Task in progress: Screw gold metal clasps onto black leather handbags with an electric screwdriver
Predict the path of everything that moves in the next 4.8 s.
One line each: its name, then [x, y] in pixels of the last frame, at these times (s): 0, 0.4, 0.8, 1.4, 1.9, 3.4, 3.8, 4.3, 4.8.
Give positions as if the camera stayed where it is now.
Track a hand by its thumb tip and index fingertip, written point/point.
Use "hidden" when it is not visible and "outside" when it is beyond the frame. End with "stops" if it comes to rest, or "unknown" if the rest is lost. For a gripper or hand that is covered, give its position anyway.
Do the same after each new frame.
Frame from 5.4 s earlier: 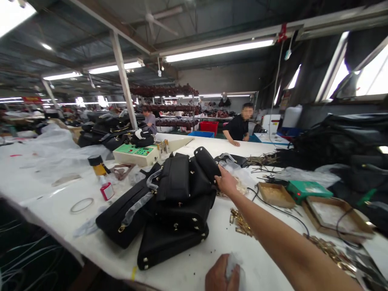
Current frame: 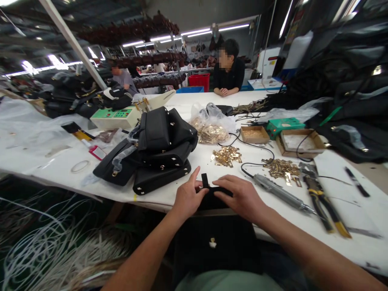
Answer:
black leather handbag: [215, 226] [209, 221] [212, 216] [221, 241] [220, 245] [230, 240] [235, 239] [231, 240] [227, 244]
left hand: [206, 189]/[201, 169] [210, 187]/[211, 185] [213, 187]/[215, 187] [213, 210]/[214, 213] [217, 206]/[218, 209] [221, 208]/[221, 207] [224, 205]/[224, 204] [223, 206]/[224, 204] [222, 208]/[224, 207]
right hand: [218, 194]/[213, 185] [211, 182]/[207, 173] [213, 181]/[209, 175] [225, 184]/[221, 190] [307, 254]/[298, 246] [231, 184]/[229, 184] [235, 179]/[233, 177] [235, 185]/[235, 183] [236, 186]/[236, 186]

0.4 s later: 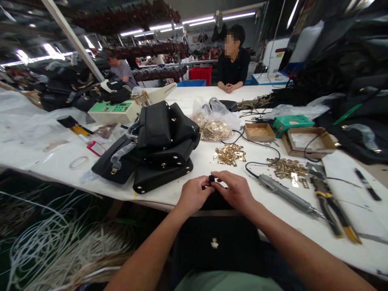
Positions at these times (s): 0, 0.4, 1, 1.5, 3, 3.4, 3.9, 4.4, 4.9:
black leather handbag: [215, 228] [217, 226] [223, 244] [223, 245] [235, 245] [238, 243] [236, 244] [234, 246] [240, 249]
gold metal clasp plate: hidden hidden hidden hidden [234, 187] [238, 183] [237, 184] [239, 186] [245, 205]
left hand: [213, 188]/[215, 185] [217, 187]/[219, 187] [218, 213]/[218, 216] [222, 209]/[222, 211] [225, 210]/[226, 209] [228, 207]/[229, 206] [228, 208]/[229, 206] [227, 211]/[228, 209] [231, 217]/[230, 218]
right hand: [215, 183]/[211, 173] [218, 182]/[213, 175] [231, 186]/[226, 192] [316, 261]/[306, 252] [238, 186]/[235, 186] [239, 179]/[237, 177] [239, 185]/[239, 183] [240, 187]/[240, 186] [251, 208]/[248, 209]

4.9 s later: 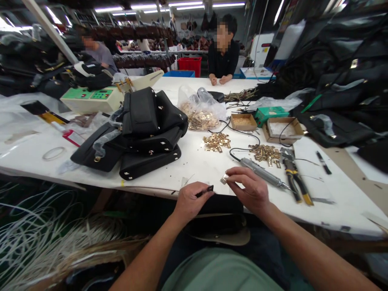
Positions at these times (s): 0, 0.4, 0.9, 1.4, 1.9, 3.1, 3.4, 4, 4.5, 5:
black leather handbag: [219, 217] [223, 220] [229, 221] [229, 228] [228, 221] [223, 216] [224, 214] [219, 213] stops
gold metal clasp plate: [224, 179] [225, 183] [225, 190] [226, 199] [223, 189] [219, 183] [227, 174] [217, 170] [220, 175] [218, 175]
left hand: [213, 193]/[212, 194] [215, 195]/[215, 194] [219, 202]/[223, 200] [219, 209]/[227, 207] [219, 192]/[219, 198] [218, 183]/[221, 189] [227, 175]/[227, 182] [218, 166]/[217, 172] [219, 176]/[220, 175] [218, 175]/[219, 176]
right hand: [229, 181]/[226, 182] [230, 185]/[228, 182] [225, 191]/[225, 193] [226, 200]/[228, 201] [225, 187]/[223, 187] [222, 183]/[217, 184] [229, 175]/[224, 176] [218, 167]/[217, 171] [223, 173]/[219, 173] [222, 174]/[217, 174]

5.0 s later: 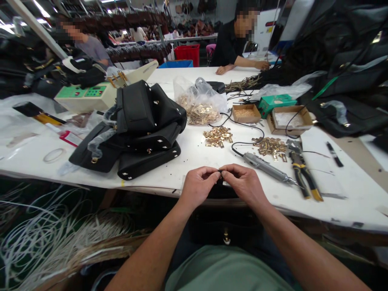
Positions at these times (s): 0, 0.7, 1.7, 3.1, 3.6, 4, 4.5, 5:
black leather handbag: [223, 217] [215, 194] [215, 196] [222, 216] stops

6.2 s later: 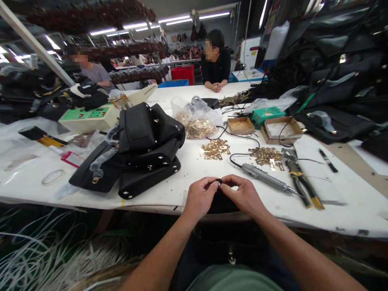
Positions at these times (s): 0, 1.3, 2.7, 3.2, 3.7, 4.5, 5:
black leather handbag: [226, 229] [228, 228] [227, 225] [227, 230] [224, 233] [223, 212] [232, 238]
gold metal clasp plate: [219, 184] [220, 184] [220, 183] [221, 184] [218, 185] [217, 172] [230, 195]
left hand: [218, 183]/[221, 181] [221, 182]/[220, 185] [222, 189]/[222, 183] [222, 191]/[223, 185] [222, 191]/[223, 187] [220, 181]/[222, 176] [232, 210]/[228, 200]
right hand: [222, 185]/[220, 187] [225, 192]/[223, 196] [226, 191]/[227, 195] [225, 179]/[228, 194] [219, 183]/[225, 191] [218, 172]/[221, 176] [228, 190]/[231, 194]

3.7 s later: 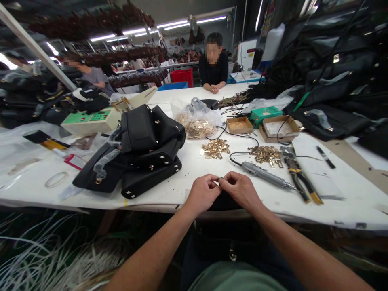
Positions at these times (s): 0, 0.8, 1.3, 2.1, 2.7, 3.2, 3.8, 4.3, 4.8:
black leather handbag: [226, 228] [224, 209] [233, 233] [239, 236] [238, 235] [239, 225] [236, 226] stops
gold metal clasp plate: [218, 182] [217, 170] [230, 191] [227, 189] stops
left hand: [222, 188]/[223, 184] [220, 178]/[222, 174] [232, 206]/[228, 197] [230, 200]/[225, 197] [227, 202]/[232, 196] stops
right hand: [219, 181]/[225, 188] [218, 170]/[221, 174] [228, 186]/[231, 191] [229, 188]/[228, 191] [230, 187]/[228, 185] [232, 182]/[229, 180] [272, 164]/[271, 162] stops

